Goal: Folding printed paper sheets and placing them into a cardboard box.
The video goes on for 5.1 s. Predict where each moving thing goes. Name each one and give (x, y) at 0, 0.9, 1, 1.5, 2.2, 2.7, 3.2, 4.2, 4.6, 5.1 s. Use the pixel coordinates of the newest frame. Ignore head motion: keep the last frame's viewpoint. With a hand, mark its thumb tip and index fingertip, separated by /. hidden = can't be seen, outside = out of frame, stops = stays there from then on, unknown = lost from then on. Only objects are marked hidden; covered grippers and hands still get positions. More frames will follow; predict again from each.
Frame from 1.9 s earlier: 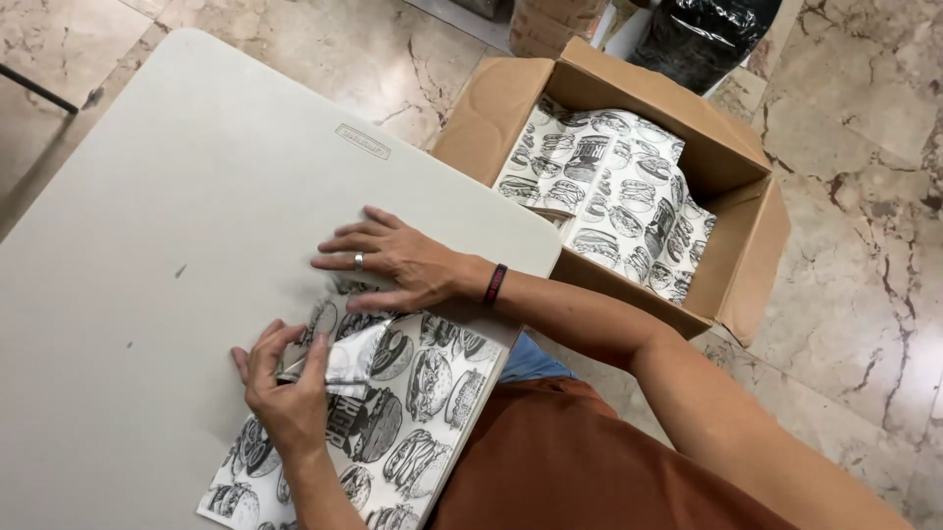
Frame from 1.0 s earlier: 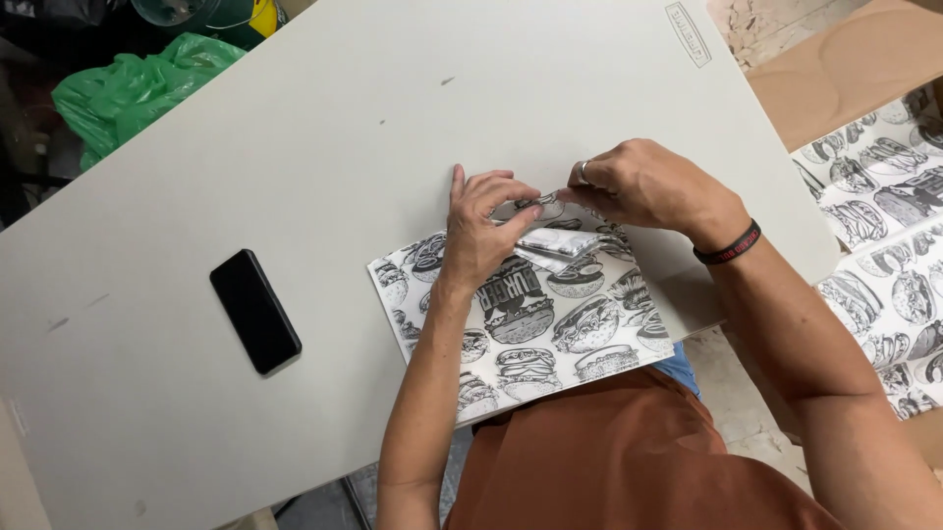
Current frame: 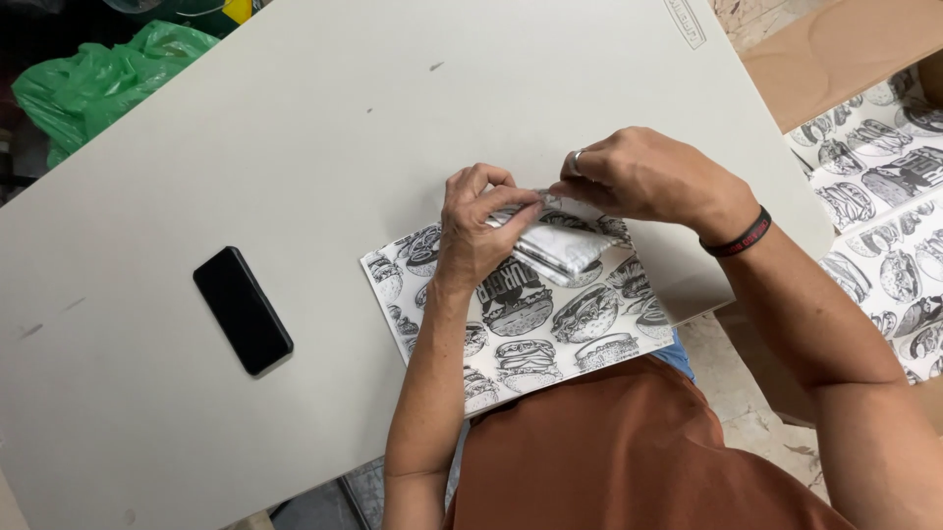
left hand: (538, 206)/(533, 199) (532, 219)/(529, 214) (527, 227)/(525, 225) (540, 208)/(541, 195) (545, 207)/(538, 192) (529, 216)/(527, 219) (548, 214)/(535, 196) (545, 216)/(541, 207) (533, 211)/(535, 212) (538, 225)/(535, 220)

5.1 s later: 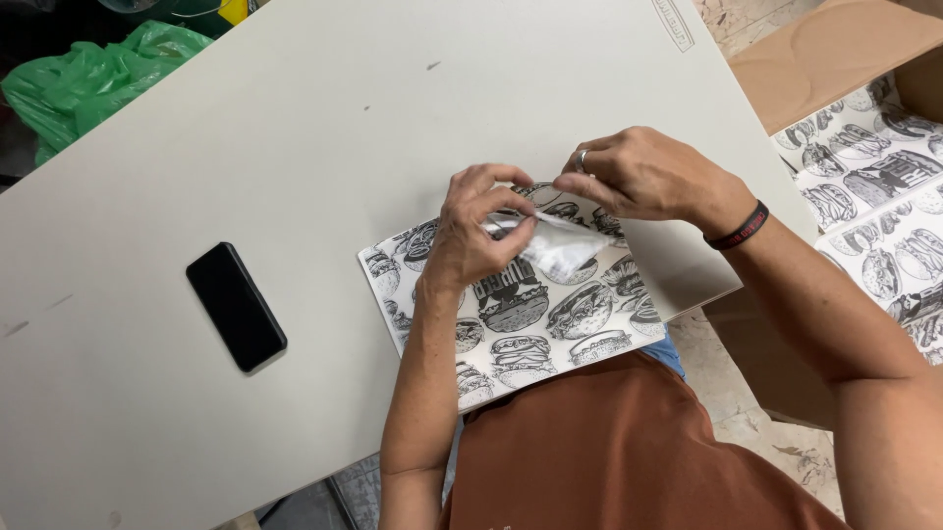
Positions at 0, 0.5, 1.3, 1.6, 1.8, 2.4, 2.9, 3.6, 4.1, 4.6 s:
left hand: (534, 221)/(531, 215) (544, 207)/(541, 193) (549, 208)/(542, 197) (536, 217)/(533, 212) (524, 218)/(523, 225) (539, 219)/(536, 213) (550, 212)/(547, 199) (548, 211)/(545, 195) (538, 226)/(534, 224) (547, 210)/(543, 200)

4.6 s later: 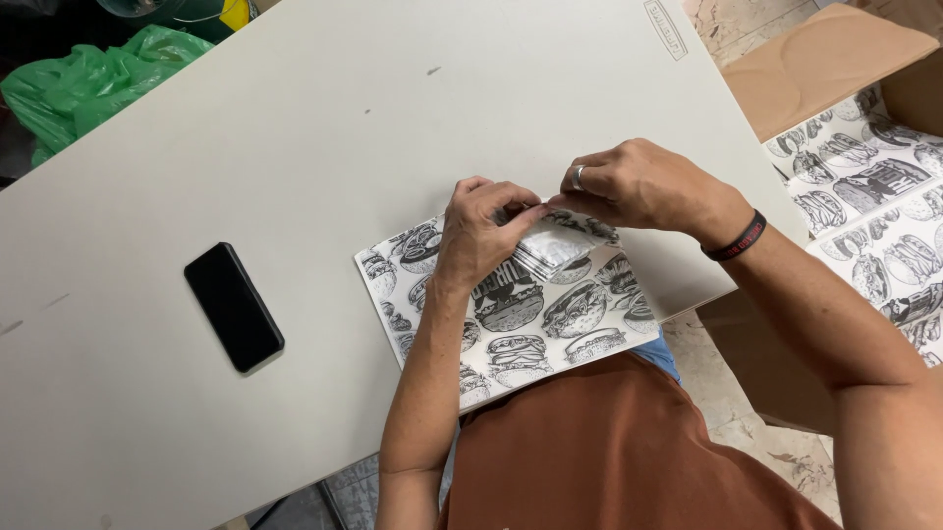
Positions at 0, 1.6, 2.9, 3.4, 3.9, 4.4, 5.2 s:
stack of burger-print paper sheets: (507, 293) (514, 293) (529, 231) outside outside (927, 244) outside
left hand: (544, 213)/(540, 203) (532, 227)/(539, 201) (408, 269)/(416, 247) (903, 300)/(881, 304) (873, 294)/(843, 299) (911, 312)/(841, 295) (801, 299)/(824, 284)
right hand: (561, 201)/(574, 200) (612, 142)/(583, 165) (739, 216)/(710, 201) outside outside outside (845, 334)/(861, 322)

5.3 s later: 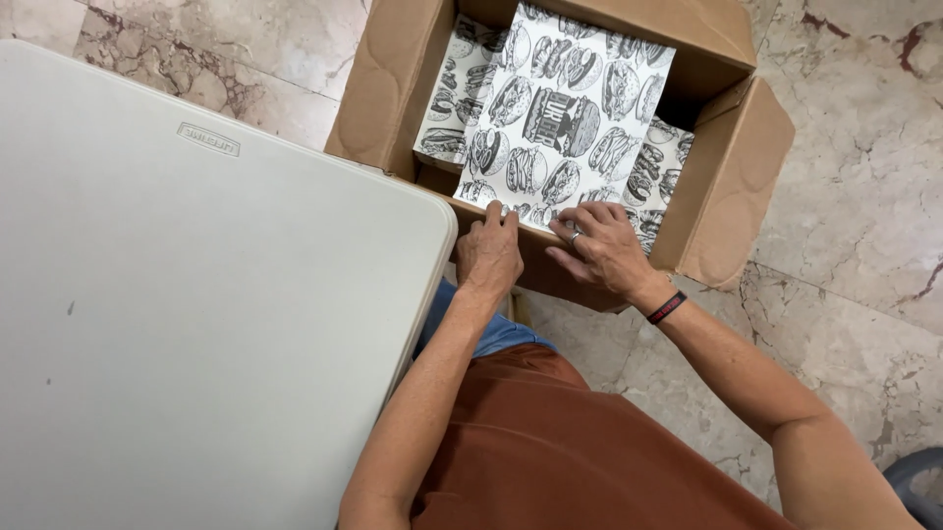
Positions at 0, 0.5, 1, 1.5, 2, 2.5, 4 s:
left hand: (507, 240)/(511, 221) (505, 267)/(511, 224) (423, 399)/(423, 393) outside outside outside outside
right hand: (551, 247)/(551, 229) (546, 253)/(544, 226) (489, 383)/(487, 379) (291, 527)/(303, 510) outside outside outside

